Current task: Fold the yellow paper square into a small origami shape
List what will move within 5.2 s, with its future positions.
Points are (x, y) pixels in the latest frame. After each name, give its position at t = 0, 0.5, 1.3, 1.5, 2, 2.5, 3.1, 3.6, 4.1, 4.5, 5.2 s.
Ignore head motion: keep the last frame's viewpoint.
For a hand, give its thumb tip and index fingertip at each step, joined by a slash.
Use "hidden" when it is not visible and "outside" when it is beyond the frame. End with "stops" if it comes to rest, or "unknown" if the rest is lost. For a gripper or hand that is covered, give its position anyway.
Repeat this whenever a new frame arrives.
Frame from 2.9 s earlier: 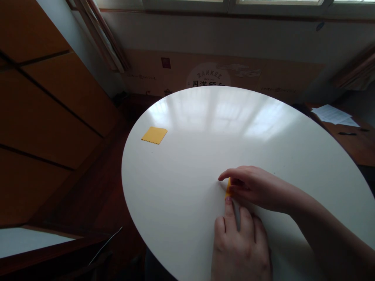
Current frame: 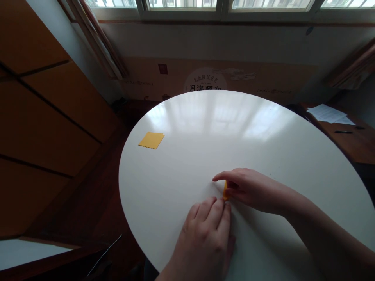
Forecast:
folded yellow paper: (226, 190) (226, 186) (230, 186) (231, 186) (231, 189) (225, 183) (235, 158) (228, 150) (235, 146) (233, 154) (226, 152)
left hand: (231, 230)/(233, 205) (221, 232)/(231, 200) (222, 231)/(230, 201) (223, 231)/(231, 200) (218, 217)/(231, 199) (215, 191)/(218, 184) (231, 152)/(230, 155) (222, 144)/(220, 147) (237, 164)/(241, 159) (222, 142)/(221, 133) (225, 148)/(221, 152)
right hand: (230, 190)/(213, 182) (229, 190)/(214, 183) (233, 191)/(219, 167) (240, 188)/(226, 160) (237, 194)/(229, 191) (230, 191)/(226, 194) (242, 151)/(235, 154) (239, 155)/(232, 155) (246, 150)/(231, 161) (238, 152)/(231, 165) (234, 158)/(230, 159)

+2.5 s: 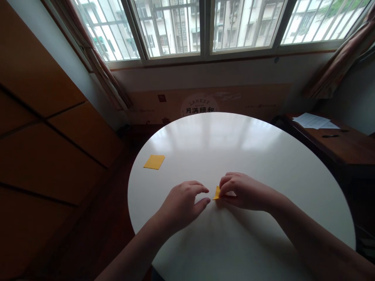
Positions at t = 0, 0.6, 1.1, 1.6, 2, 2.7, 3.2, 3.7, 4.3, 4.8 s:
folded yellow paper: (217, 193) (222, 171) (214, 165) (217, 162) (219, 168) (214, 167) (216, 176) (219, 181) (214, 176) (213, 168)
left hand: (208, 200)/(211, 194) (217, 166)/(218, 169) (209, 161)/(209, 163) (221, 176)/(223, 171) (208, 160)/(208, 153) (211, 164)/(210, 167) (218, 173)/(216, 175) (223, 177)/(221, 179) (216, 169)/(212, 172) (214, 163)/(210, 165)
right hand: (222, 200)/(219, 203) (224, 165)/(222, 168) (222, 168)/(219, 168) (223, 165)/(217, 174) (222, 166)/(219, 177) (219, 171)/(218, 172) (220, 177)/(220, 179) (220, 179)/(222, 181) (225, 182)/(227, 184) (220, 172)/(218, 170)

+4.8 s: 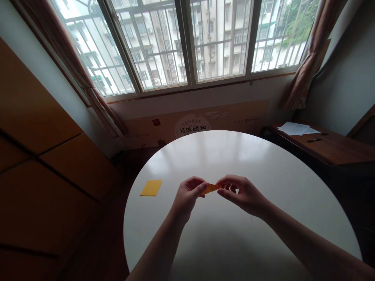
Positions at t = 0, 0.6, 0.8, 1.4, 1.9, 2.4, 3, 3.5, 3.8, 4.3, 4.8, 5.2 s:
folded yellow paper: (210, 188) (217, 201) (215, 203) (217, 197) (216, 194) (212, 196) (216, 202) (215, 202) (213, 200) (210, 196) stops
left hand: (210, 183)/(207, 185) (220, 194)/(215, 197) (219, 195)/(213, 198) (212, 198)/(210, 199) (213, 187)/(214, 190) (213, 190)/(212, 195) (218, 195)/(218, 200) (215, 194)/(215, 198) (214, 193)/(213, 197) (209, 189)/(208, 194) (209, 188)/(209, 192) (212, 190)/(212, 195)
right hand: (217, 191)/(216, 189) (216, 194)/(217, 197) (214, 195)/(215, 198) (218, 186)/(218, 191) (218, 181)/(219, 187) (214, 192)/(215, 193) (217, 199)/(220, 201) (219, 201)/(219, 202) (222, 203)/(223, 204) (226, 201)/(228, 204) (215, 194)/(215, 198) (216, 194)/(218, 200)

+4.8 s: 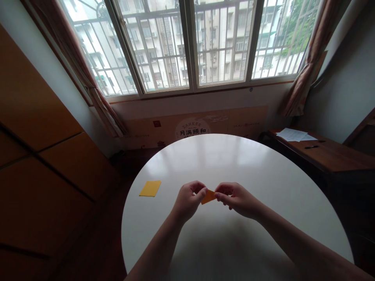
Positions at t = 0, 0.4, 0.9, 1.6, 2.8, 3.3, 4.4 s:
folded yellow paper: (208, 197) (209, 197) (209, 190) (206, 181) (212, 189) (210, 196) (212, 215)
left hand: (207, 190)/(208, 194) (210, 191)/(211, 196) (203, 185)/(207, 184) (211, 186)/(213, 190) (211, 188)/(212, 195) (212, 189)/(210, 199) (203, 195)/(204, 197)
right hand: (214, 195)/(214, 199) (215, 195)/(216, 201) (217, 190)/(216, 193) (216, 192)/(214, 196) (214, 193)/(214, 189) (214, 198)/(211, 195) (215, 226)/(216, 226)

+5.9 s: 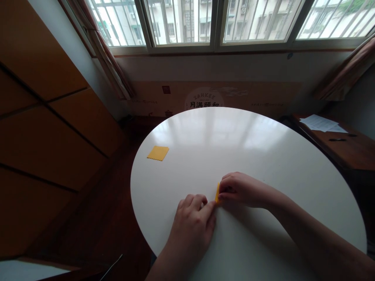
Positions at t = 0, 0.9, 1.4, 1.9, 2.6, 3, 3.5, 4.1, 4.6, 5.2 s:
left hand: (210, 215)/(219, 205) (210, 214)/(219, 200) (211, 215)/(218, 201) (211, 220)/(221, 200) (210, 220)/(219, 201) (210, 219)/(216, 203) (208, 220)/(216, 203) (209, 218)/(216, 204) (209, 218)/(217, 206) (205, 226)/(215, 203)
right hand: (220, 196)/(220, 200) (220, 196)/(218, 199) (222, 195)/(218, 193) (220, 195)/(212, 192) (219, 196)/(203, 183) (219, 195)/(201, 180) stops

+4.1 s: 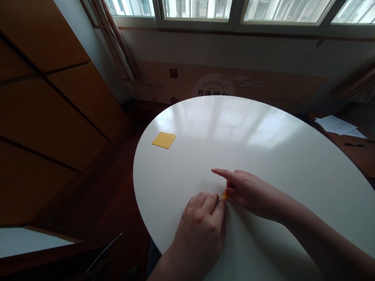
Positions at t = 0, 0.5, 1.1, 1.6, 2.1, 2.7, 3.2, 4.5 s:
left hand: (219, 215)/(228, 201) (219, 215)/(228, 203) (212, 222)/(225, 199) (220, 225)/(225, 200) (219, 225)/(225, 199) (219, 224)/(225, 199) (220, 224)/(226, 200) (236, 230)/(235, 198)

